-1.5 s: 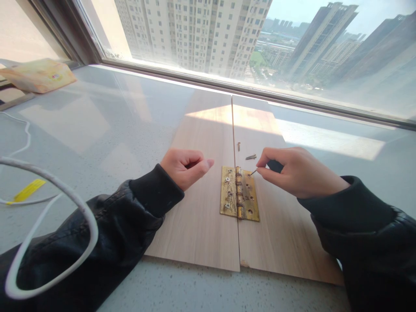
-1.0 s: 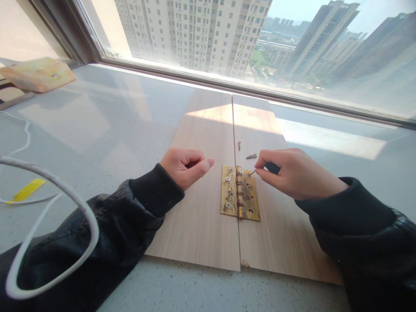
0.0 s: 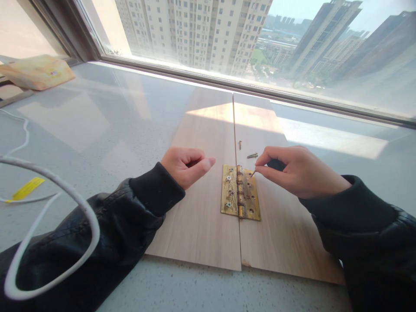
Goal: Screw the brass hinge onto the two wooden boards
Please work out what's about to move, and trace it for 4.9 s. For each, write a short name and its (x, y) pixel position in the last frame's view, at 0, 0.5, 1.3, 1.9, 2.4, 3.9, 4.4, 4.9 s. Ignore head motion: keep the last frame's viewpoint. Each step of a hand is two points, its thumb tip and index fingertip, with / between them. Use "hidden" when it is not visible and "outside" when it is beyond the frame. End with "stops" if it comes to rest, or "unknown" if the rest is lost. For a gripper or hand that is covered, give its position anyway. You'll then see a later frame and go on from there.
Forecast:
black-handled screwdriver: (276, 165) (273, 167) (274, 178) (275, 170) (275, 169) (277, 168) (271, 168) (290, 167)
right hand: (260, 165)/(262, 171) (257, 166)/(260, 171) (255, 179)/(261, 185) (257, 166)/(259, 173) (257, 169)/(260, 174) (248, 172)/(256, 169) (251, 169)/(258, 173) (265, 145)/(274, 156)

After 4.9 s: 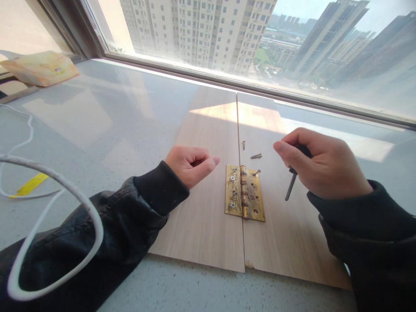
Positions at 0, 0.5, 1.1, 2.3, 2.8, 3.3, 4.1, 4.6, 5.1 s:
black-handled screwdriver: (296, 169) (294, 154) (286, 156) (281, 154) (277, 155) (278, 155) (276, 160) (281, 162) (279, 159)
right hand: (271, 146)/(279, 157) (293, 138)/(298, 145) (281, 145)/(290, 148) (277, 148)/(277, 124) (280, 151)/(279, 126) (291, 150)/(269, 132) (292, 157)/(271, 141) (285, 159)/(283, 148) (286, 158)/(279, 149)

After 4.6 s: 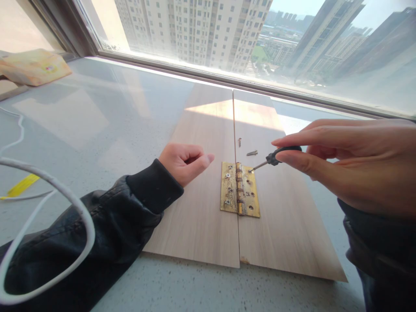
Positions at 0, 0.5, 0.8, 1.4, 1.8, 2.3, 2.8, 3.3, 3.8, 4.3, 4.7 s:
right hand: (278, 154)/(276, 144) (279, 153)/(273, 145) (288, 159)/(284, 142) (271, 151)/(280, 141) (290, 159)/(281, 141) (275, 148)/(288, 149) (281, 161)/(285, 151) (275, 146)/(317, 166) (287, 153)/(277, 136) unknown

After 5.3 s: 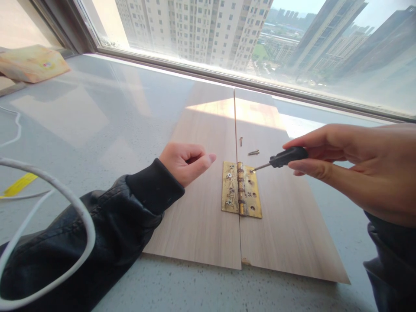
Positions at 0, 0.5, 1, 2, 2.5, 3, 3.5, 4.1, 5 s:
right hand: (290, 166)/(286, 147) (281, 151)/(311, 156) (278, 146)/(296, 150) (276, 156)/(301, 155) (275, 150)/(281, 143) (288, 165)/(283, 147) (276, 156)/(299, 155) (280, 159)/(278, 145) (278, 160)/(319, 172)

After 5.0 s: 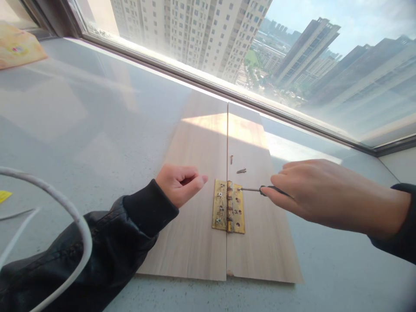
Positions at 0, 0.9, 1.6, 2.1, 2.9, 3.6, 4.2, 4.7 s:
black-handled screwdriver: (266, 191) (268, 186) (265, 195) (272, 192) (258, 193) (246, 189) (261, 188) (267, 187)
right hand: (263, 189)/(292, 201) (262, 181)/(288, 199) (263, 195)/(274, 198) (262, 187)/(277, 194) (273, 194)/(274, 203) (260, 190)/(263, 202) (261, 193)/(254, 193) (256, 189)/(253, 186)

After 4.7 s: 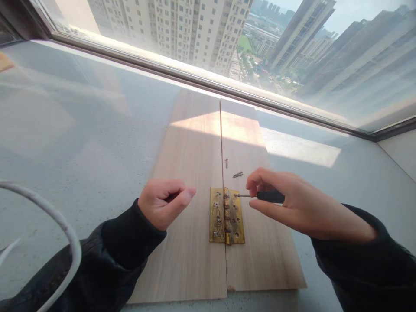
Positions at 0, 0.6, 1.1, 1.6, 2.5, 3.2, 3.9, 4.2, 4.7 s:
black-handled screwdriver: (263, 196) (255, 190) (254, 186) (258, 194) (265, 197) (262, 196) (261, 192) (272, 187) (267, 191)
right hand: (251, 200)/(248, 195) (297, 165)/(287, 196) (264, 190)/(264, 191) (258, 202)/(246, 187) (260, 205)/(265, 198) (250, 198)/(268, 203) (254, 199)/(263, 192) (267, 191)/(277, 183) (265, 197)/(268, 191)

